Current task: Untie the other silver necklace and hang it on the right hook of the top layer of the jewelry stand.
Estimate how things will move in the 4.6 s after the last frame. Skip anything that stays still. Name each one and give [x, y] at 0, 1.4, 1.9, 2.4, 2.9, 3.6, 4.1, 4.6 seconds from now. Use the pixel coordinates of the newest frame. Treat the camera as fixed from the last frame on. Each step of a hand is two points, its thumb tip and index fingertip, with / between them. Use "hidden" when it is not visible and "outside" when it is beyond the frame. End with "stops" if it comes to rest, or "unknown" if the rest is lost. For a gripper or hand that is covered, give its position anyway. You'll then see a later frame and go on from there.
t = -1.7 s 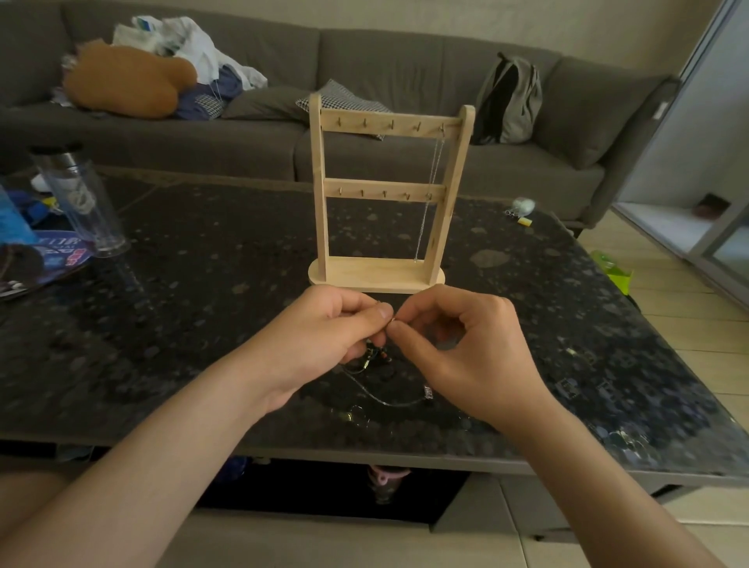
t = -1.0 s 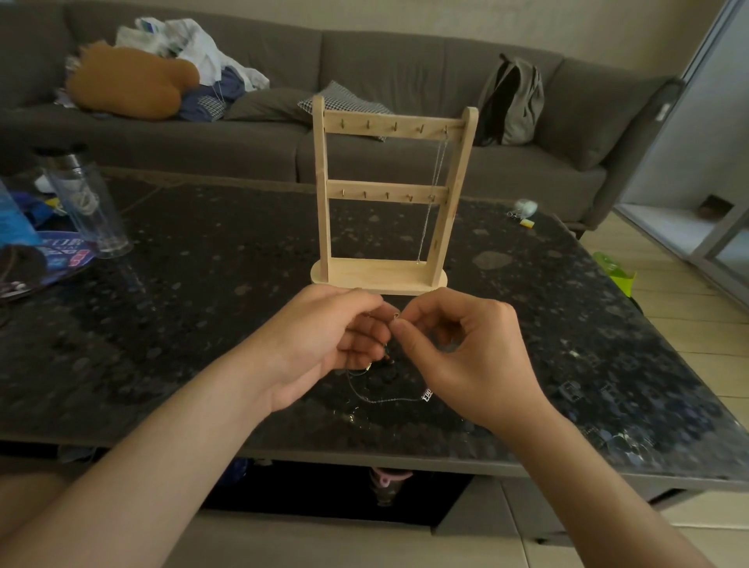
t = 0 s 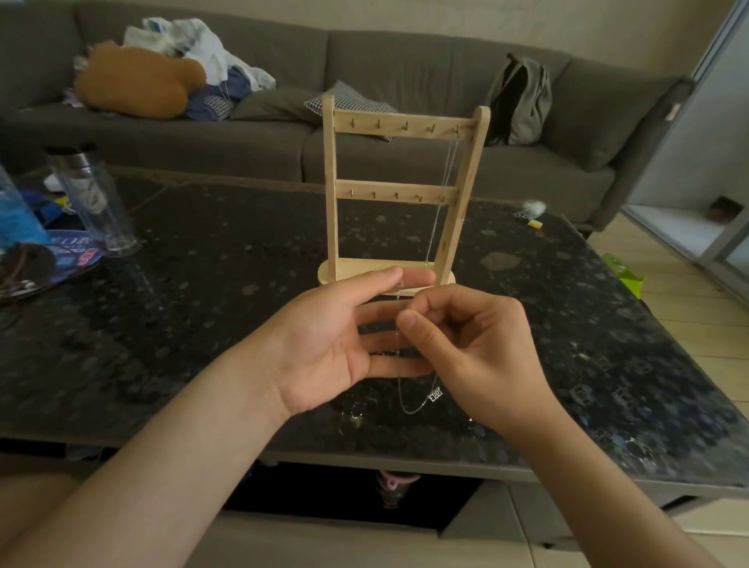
silver chain necklace with pendant: [399, 361] [414, 352] [411, 347] [409, 344] stops
left hand: [398, 276]/[434, 285] [402, 310]/[417, 290] [409, 304]/[415, 281] [409, 303]/[415, 280] [408, 298]/[412, 277] stops
right hand: [408, 315]/[407, 321] [425, 311]/[427, 315] [427, 310]/[428, 312] [428, 307]/[430, 308] [426, 307]/[427, 311] [427, 304]/[429, 305] stops

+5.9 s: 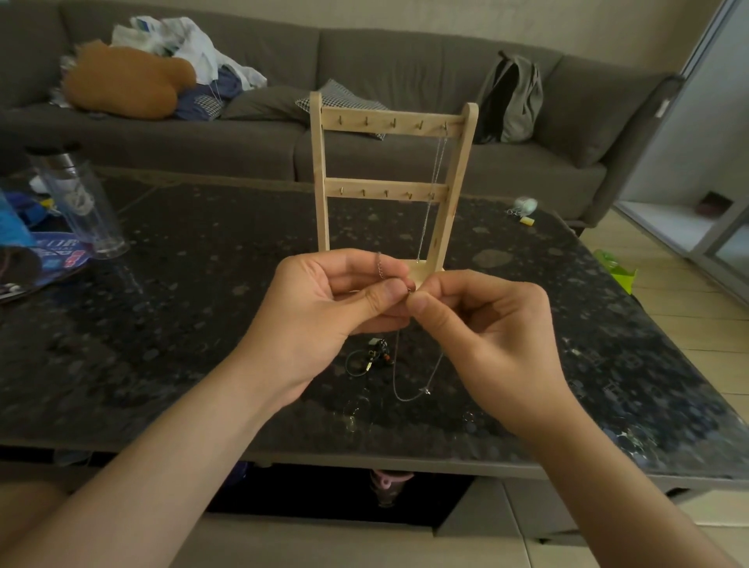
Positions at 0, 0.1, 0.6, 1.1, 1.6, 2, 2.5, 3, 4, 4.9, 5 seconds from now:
silver chain necklace with pendant: [397, 340] [396, 339] [387, 341] [389, 338] [393, 343] [394, 350] [392, 360] [408, 381] [428, 321] [405, 165] [406, 166]
left hand: [397, 295]/[404, 274] [396, 293]/[403, 275] [393, 289]/[404, 273] [399, 291]/[406, 271] [398, 296]/[409, 253] [397, 302]/[409, 261] [396, 308]/[407, 291] [400, 290]/[415, 300] [406, 170]/[419, 177] [387, 103]/[385, 104] [386, 116]/[387, 115]
right hand: [419, 301]/[417, 310] [420, 301]/[418, 308] [429, 297]/[424, 311] [422, 298]/[420, 301] [423, 294]/[423, 302] [417, 306]/[418, 310] [429, 308]/[424, 319] [430, 296]/[424, 317] [464, 176]/[451, 209] [436, 107]/[434, 115] [434, 116]/[435, 118]

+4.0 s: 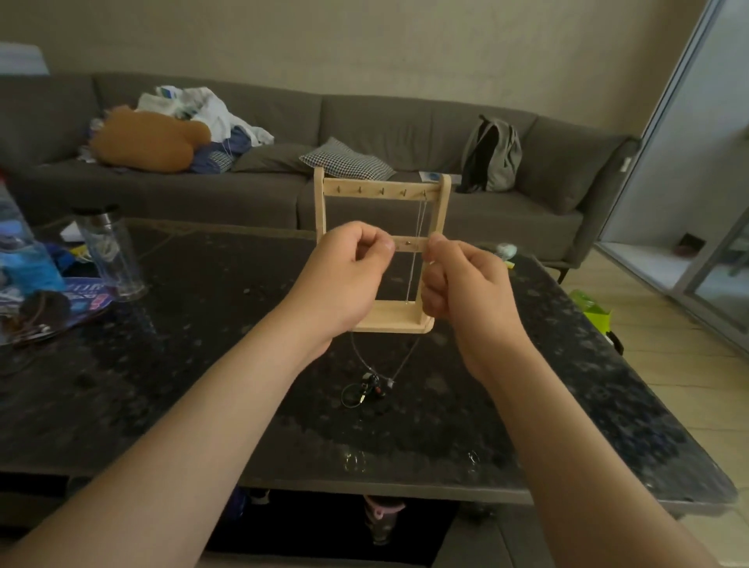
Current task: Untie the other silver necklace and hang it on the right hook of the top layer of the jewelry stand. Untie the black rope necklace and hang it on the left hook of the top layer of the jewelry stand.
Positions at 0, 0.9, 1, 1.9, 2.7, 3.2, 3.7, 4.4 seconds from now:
silver chain necklace with pendant: [386, 351] [387, 232] [388, 233] [383, 239] [388, 239] [389, 247] stops
black rope necklace with pale pendant: [367, 389] [367, 389] [367, 389] [367, 389] [367, 389] [367, 389] [373, 382] [378, 293]
left hand: [388, 237]/[399, 241] [376, 177]/[375, 177] [376, 186]/[376, 186] [366, 228]/[367, 224] [370, 247]/[369, 240] [354, 368]/[364, 360] [363, 392]/[365, 382] [367, 276]/[384, 286]
right hand: [433, 241]/[423, 266] [416, 180]/[415, 185] [415, 187]/[416, 187] [402, 229]/[403, 227] [410, 237]/[411, 235] [386, 325]/[386, 334] [374, 395]/[372, 382] [391, 267]/[387, 279]

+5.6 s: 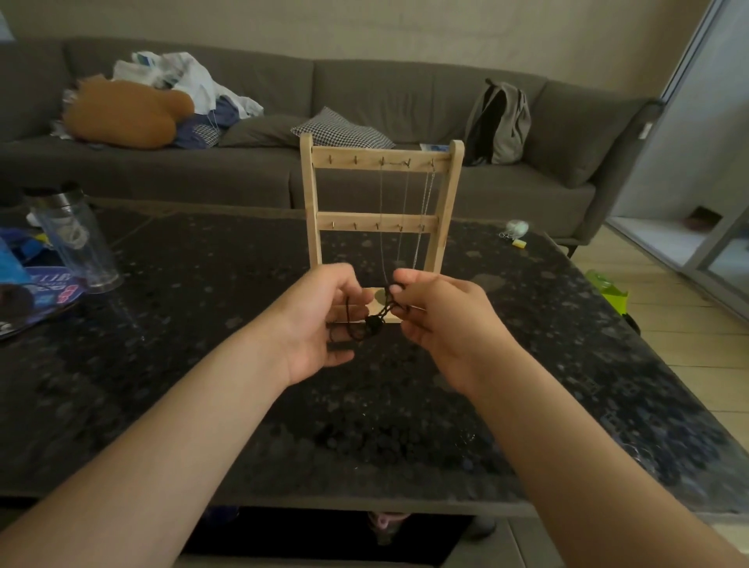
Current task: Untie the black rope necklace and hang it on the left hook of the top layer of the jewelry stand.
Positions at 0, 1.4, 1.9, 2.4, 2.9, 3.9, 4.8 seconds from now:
black rope necklace with pale pendant: [374, 316] [370, 326] [376, 335] [376, 327] [387, 324] [383, 310] [385, 317]
left hand: [366, 300]/[380, 306] [341, 313]/[372, 291] [357, 303]/[377, 285] [363, 303]/[384, 277] [377, 298]/[397, 296] [389, 287]/[384, 287] [385, 306]/[388, 289]
right hand: [398, 295]/[393, 275] [389, 334]/[375, 313] [388, 308]/[373, 319] [392, 306]/[382, 317] [410, 281]/[391, 289] [397, 306]/[390, 293] [399, 289]/[397, 291]

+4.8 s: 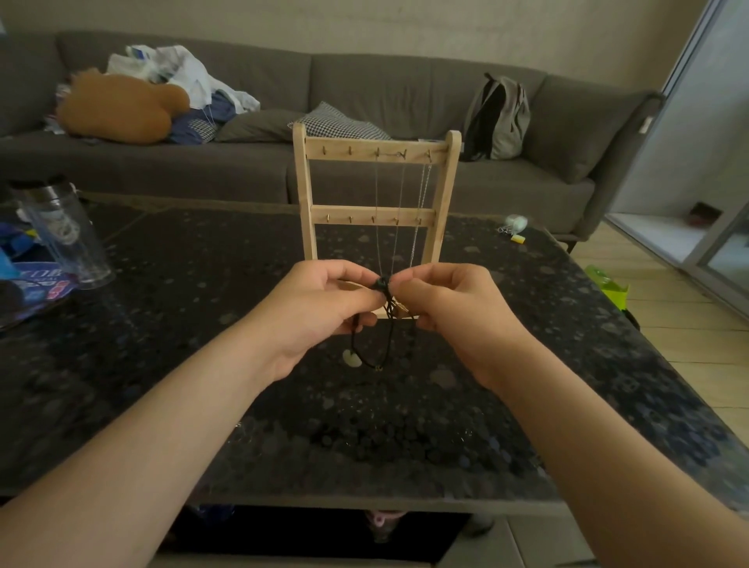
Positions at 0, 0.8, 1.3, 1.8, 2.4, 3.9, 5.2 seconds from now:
black rope necklace with pale pendant: [380, 312] [362, 301] [370, 308] [377, 294] [378, 309] [383, 309] [383, 317]
left hand: [380, 300]/[383, 283] [355, 279]/[368, 267] [367, 296]/[383, 285] [369, 285]/[374, 270] [373, 292]/[382, 281] [373, 299]/[387, 280] [382, 298]/[389, 287]
right hand: [395, 283]/[392, 284] [404, 262]/[396, 292] [415, 259]/[403, 281] [403, 283]/[405, 273] [390, 287]/[384, 295] [401, 299]/[390, 277] [408, 270]/[393, 284]

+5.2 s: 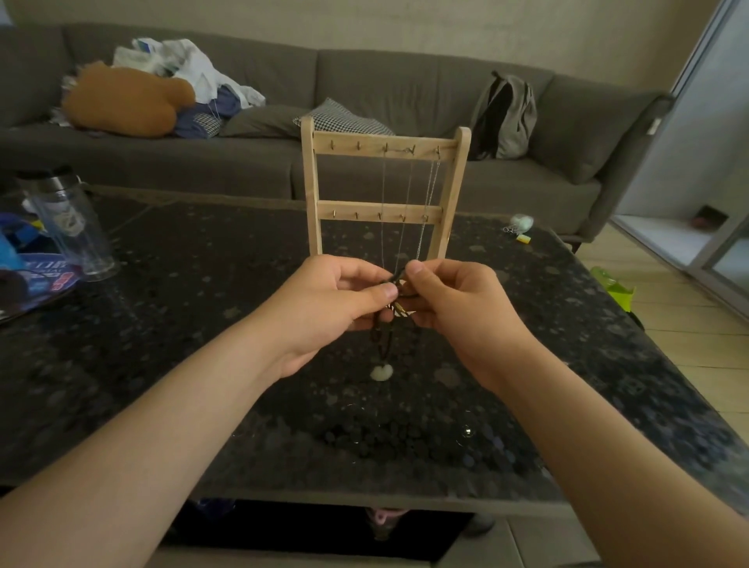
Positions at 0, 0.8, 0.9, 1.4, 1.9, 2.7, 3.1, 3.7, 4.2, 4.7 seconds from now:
black rope necklace with pale pendant: [390, 314] [389, 303] [389, 305] [385, 300] [387, 306] [396, 306] [374, 310] [375, 308] [374, 304] [383, 306]
left hand: [389, 295]/[396, 284] [395, 305]/[389, 286] [389, 302]/[387, 288] [381, 282]/[393, 282] [378, 284]/[391, 283] [381, 264]/[397, 284] [387, 265]/[395, 291] [371, 298]/[394, 289] [367, 292]/[390, 279] [378, 296]/[384, 283]
right hand: [415, 266]/[400, 281] [402, 284]/[398, 283] [404, 281]/[398, 281] [397, 282]/[396, 285] [398, 279]/[400, 290] [409, 274]/[394, 293] [390, 289]/[386, 270] [414, 285]/[397, 290] [402, 288]/[389, 292] [404, 282]/[391, 287]

